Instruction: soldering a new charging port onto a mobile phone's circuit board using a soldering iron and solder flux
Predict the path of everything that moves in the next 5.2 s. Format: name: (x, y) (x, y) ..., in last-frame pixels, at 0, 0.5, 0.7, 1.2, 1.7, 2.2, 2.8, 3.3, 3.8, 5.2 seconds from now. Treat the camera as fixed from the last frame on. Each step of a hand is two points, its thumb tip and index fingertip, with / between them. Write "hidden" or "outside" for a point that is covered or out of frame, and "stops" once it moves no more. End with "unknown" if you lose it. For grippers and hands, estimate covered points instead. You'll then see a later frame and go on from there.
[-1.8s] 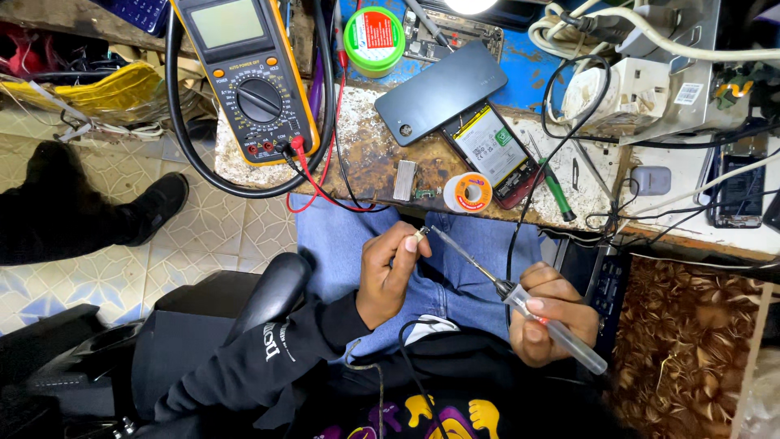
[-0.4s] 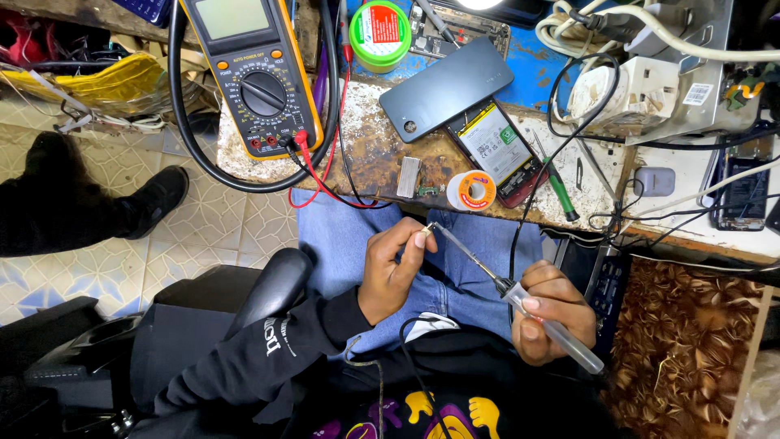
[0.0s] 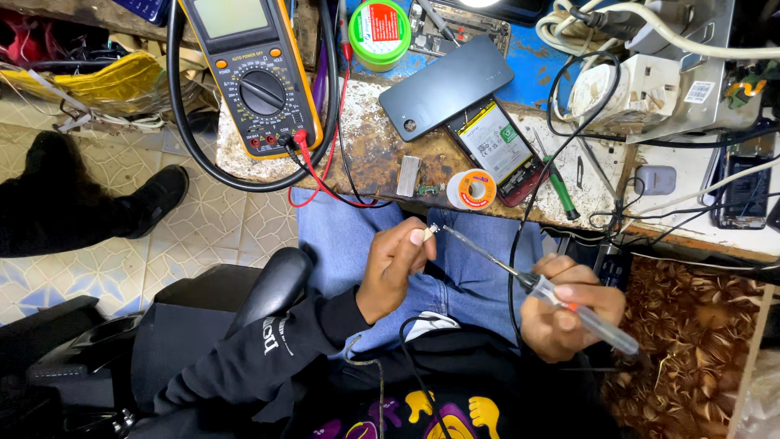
soldering iron with clear handle: (539, 287) (557, 271) (566, 269) (560, 272) (546, 252) (544, 254) (545, 254) (544, 253) (544, 253) (553, 259)
black cable with small cream charging connector: (429, 232) (432, 238) (432, 236) (432, 254) (434, 261) (434, 262) (435, 261) (435, 260) (435, 259) (436, 245)
left hand: (418, 232)/(430, 258) (422, 230)/(430, 264) (426, 236)/(434, 261) (427, 256)/(421, 266) (432, 265)/(431, 273) (432, 266)/(430, 274) (434, 265)/(431, 273) (433, 264)/(430, 272) (433, 263)/(432, 273) (428, 242)/(436, 269)
right hand: (563, 320)/(565, 297) (586, 294)/(587, 272) (593, 288)/(589, 270) (594, 290)/(582, 276) (576, 267)/(572, 258) (575, 270)/(571, 260) (577, 271)/(573, 261) (574, 270)/(572, 260) (574, 270)/(571, 261) (589, 278)/(579, 264)

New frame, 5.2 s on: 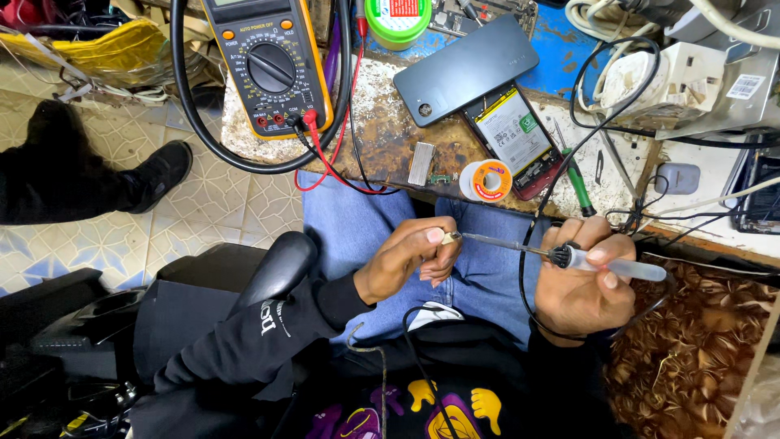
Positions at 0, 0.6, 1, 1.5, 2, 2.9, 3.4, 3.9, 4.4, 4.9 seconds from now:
soldering iron with clear handle: (570, 257) (568, 260) (567, 259) (569, 260) (567, 261) (575, 300) stops
right hand: (608, 279)/(598, 264) (602, 285)/(595, 270) (600, 285)/(592, 270) (602, 287)/(594, 273) (601, 287)/(587, 272) (620, 334)/(611, 309) (618, 325)/(606, 301) (614, 324)/(607, 303) stops

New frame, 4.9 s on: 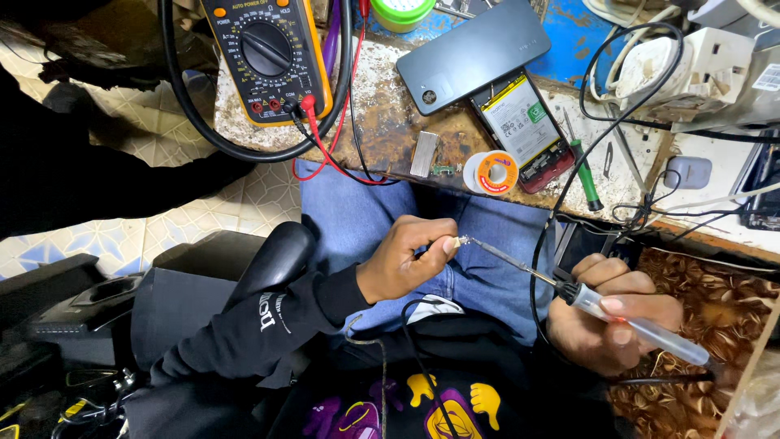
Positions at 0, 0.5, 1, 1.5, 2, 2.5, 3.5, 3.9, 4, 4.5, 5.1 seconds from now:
soldering iron with clear handle: (580, 296) (579, 296) (581, 297) (583, 269) (539, 242) (542, 243) (601, 276) (578, 246) stops
right hand: (626, 330)/(618, 306) (626, 332)/(617, 305) (631, 329)/(621, 306) (632, 283)/(621, 273) (554, 266)/(554, 251) (559, 266)/(557, 250) (645, 293)/(632, 277) (621, 247)/(598, 240) (618, 245)/(597, 239) (618, 247)/(596, 241) (619, 252)/(601, 244)

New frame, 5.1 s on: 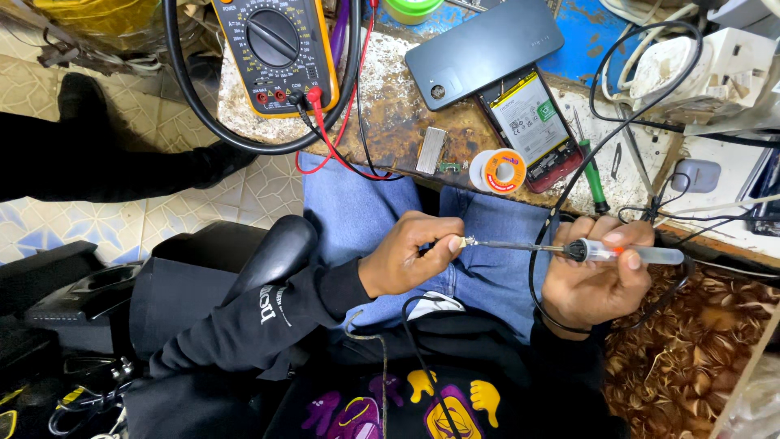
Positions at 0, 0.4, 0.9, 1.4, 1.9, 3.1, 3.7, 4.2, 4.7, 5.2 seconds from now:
soldering iron with clear handle: (587, 250) (591, 253) (594, 259) (592, 263) (593, 263) (575, 244) (557, 237) (558, 236) (589, 260) (592, 265)
right hand: (629, 255)/(611, 246) (635, 259)/(616, 250) (640, 268)/(623, 259) (638, 274)/(622, 263) (639, 273)/(623, 264) (607, 261)/(605, 250) (581, 264)/(583, 248) (582, 259)/(583, 245) (623, 280)/(620, 266) (641, 275)/(626, 265)

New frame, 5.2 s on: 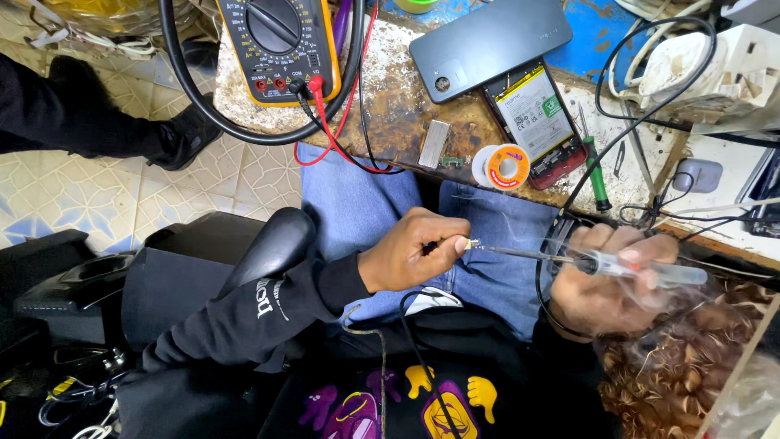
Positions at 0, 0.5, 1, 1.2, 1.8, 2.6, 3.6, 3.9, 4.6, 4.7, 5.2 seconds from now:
soldering iron with clear handle: (597, 263) (594, 262) (595, 264) (595, 264) (596, 265) (602, 266) outside outside (615, 297) (604, 298) (587, 312)
right hand: (648, 275)/(631, 264) (647, 271)/(628, 261) (646, 275)/(626, 262) (646, 274)/(626, 264) (648, 276)/(629, 265) (654, 279)/(634, 268) outside outside (671, 326)/(651, 302) (663, 330)/(650, 304) (635, 354)/(630, 324)

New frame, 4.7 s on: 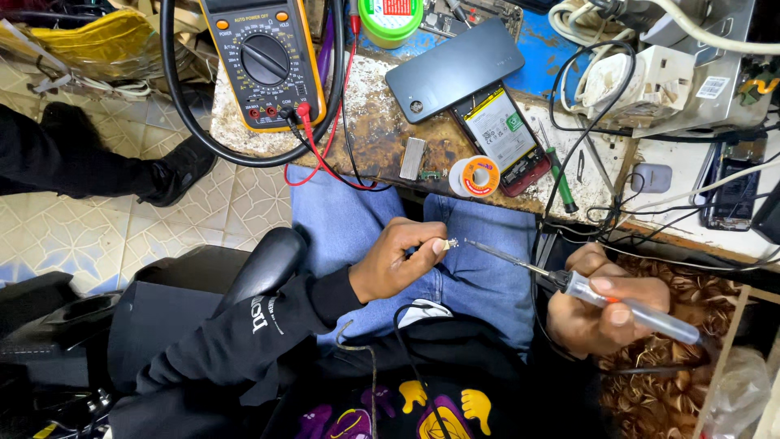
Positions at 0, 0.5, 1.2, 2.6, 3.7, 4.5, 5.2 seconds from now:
soldering iron with clear handle: (573, 284) (559, 297) (556, 296) (559, 300) stops
black cable with small cream charging connector: (447, 244) (448, 238) (448, 238) (447, 240) (429, 244) (432, 246) (435, 249)
left hand: (443, 242)/(428, 263) (445, 237)/(431, 259) (446, 236)/(431, 258) (443, 237)/(430, 263) (428, 235)/(405, 254) (430, 239)/(407, 257) (434, 240)/(410, 260)
right hand: (624, 305)/(613, 286) (602, 329)/(597, 305) (598, 328)/(593, 303) (598, 335)/(591, 308) (601, 340)/(591, 312) stops

